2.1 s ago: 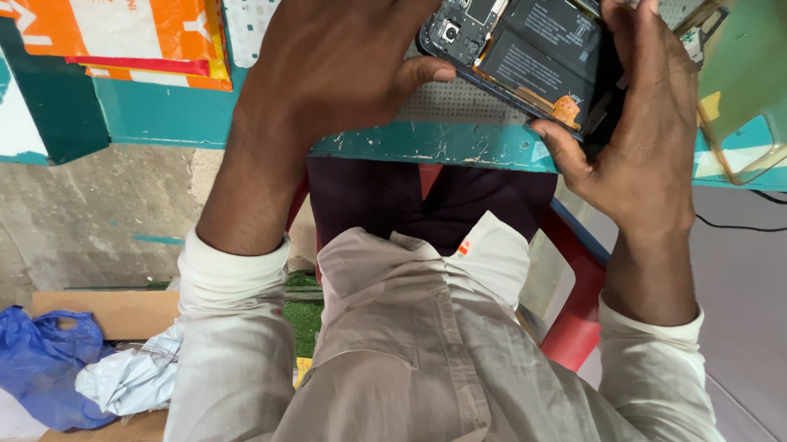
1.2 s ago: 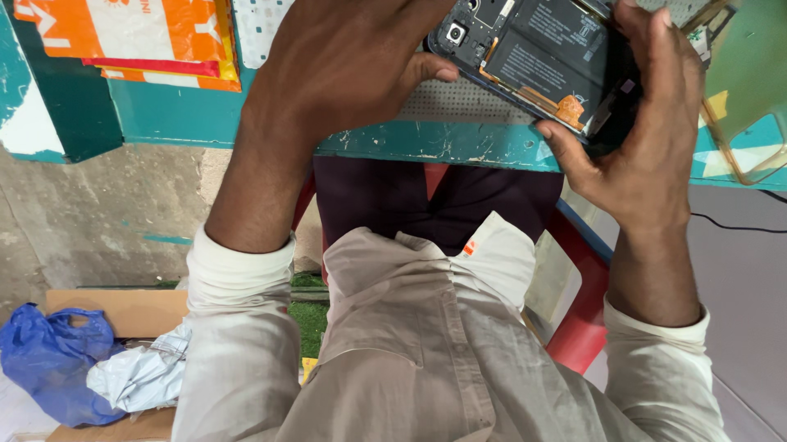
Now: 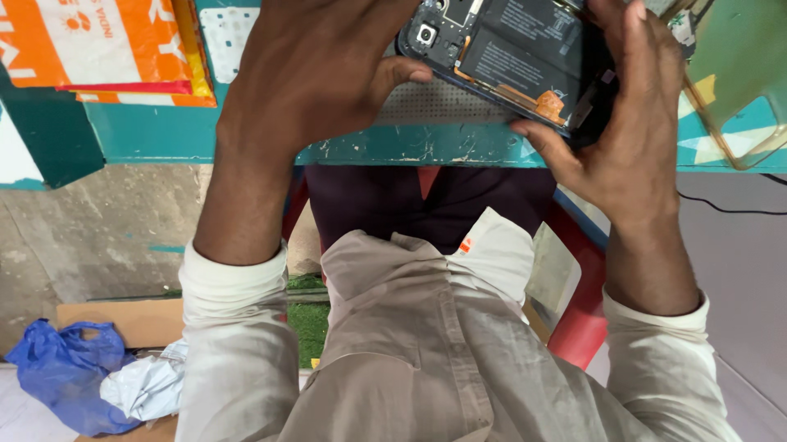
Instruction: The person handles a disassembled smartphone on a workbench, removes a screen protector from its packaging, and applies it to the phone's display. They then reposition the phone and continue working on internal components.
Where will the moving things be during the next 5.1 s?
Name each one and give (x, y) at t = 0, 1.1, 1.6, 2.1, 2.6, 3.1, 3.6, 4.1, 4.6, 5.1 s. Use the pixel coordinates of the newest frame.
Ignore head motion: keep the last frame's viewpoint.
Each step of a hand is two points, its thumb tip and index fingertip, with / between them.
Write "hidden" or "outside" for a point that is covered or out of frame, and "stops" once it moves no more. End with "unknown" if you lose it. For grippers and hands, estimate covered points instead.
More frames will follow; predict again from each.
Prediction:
opened smartphone body with exposed battery: (512, 52) (512, 52) (511, 49) (511, 51) (509, 52) (514, 51) (520, 54) (519, 50) (530, 42) (530, 42)
left hand: (425, 81)/outside (423, 79)/(416, 13) (427, 77)/(418, 14) (426, 77)/(416, 21) (422, 83)/(415, 16) (422, 69)/(411, 11) (409, 76)/(408, 13) (403, 76)/outside (409, 75)/outside (410, 88)/outside
right hand: (512, 128)/(642, 17) (516, 125)/(646, 10) (509, 127)/(639, 4) (532, 124)/outside (535, 118)/(649, 7) (540, 111)/(667, 13) (526, 119)/(742, 20) (537, 137)/(722, 19) (551, 137)/(754, 54) (529, 149)/(745, 110)

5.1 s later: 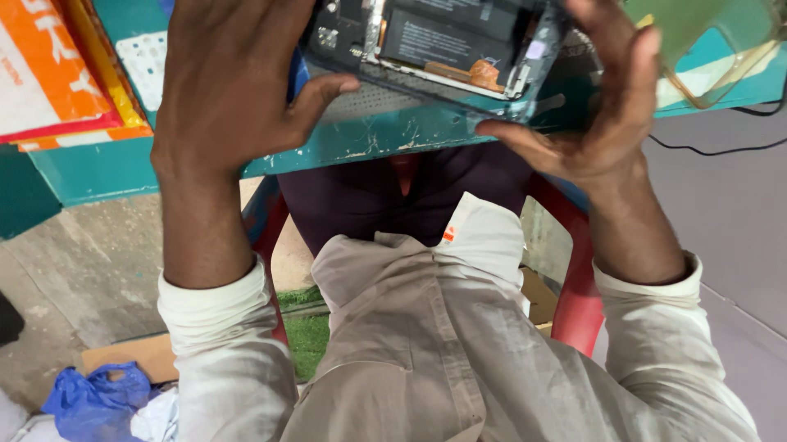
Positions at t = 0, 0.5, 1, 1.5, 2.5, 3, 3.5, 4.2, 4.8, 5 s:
dark plastic phone midframe: (430, 43) (417, 34) (424, 36) (423, 35) (425, 38) (421, 35) stops
left hand: (341, 91)/outside (347, 84)/outside (352, 82)/outside (354, 83)/outside (352, 84)/outside (353, 82)/outside (356, 83)/outside (348, 79)/outside stops
right hand: (481, 127)/(655, 44) (640, 4)/outside (623, 7)/outside outside/(633, 16) (653, 6)/(660, 19) (636, 3)/(645, 22) (613, 3)/(625, 4) (672, 4)/(666, 8) (690, 3)/(676, 1) (700, 3)/outside

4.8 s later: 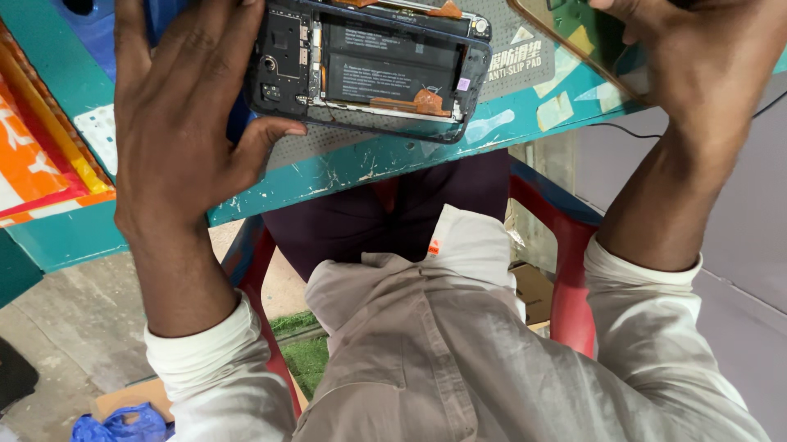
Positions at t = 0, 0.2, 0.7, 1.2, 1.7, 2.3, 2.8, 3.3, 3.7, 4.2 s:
dark plastic phone midframe: (369, 74) (366, 73) (365, 72) (364, 73) (368, 72) (371, 66) (349, 53) (346, 57) stops
small black phone component: hidden hidden hidden hidden (606, 34) (529, 86) (486, 89) (475, 83) (475, 95) (474, 98)
left hand: (309, 122)/outside (309, 124)/outside (306, 123)/outside (305, 125)/outside (292, 135)/(242, 23) (289, 141)/(240, 59) (258, 127)/(194, 56) (257, 133)/(188, 60) stops
right hand: outside outside outside outside (621, 39)/(617, 18) (560, 73)/(564, 59) (504, 77)/(506, 29) (477, 107)/(490, 40) (470, 134)/(494, 79) (471, 133)/(487, 110)

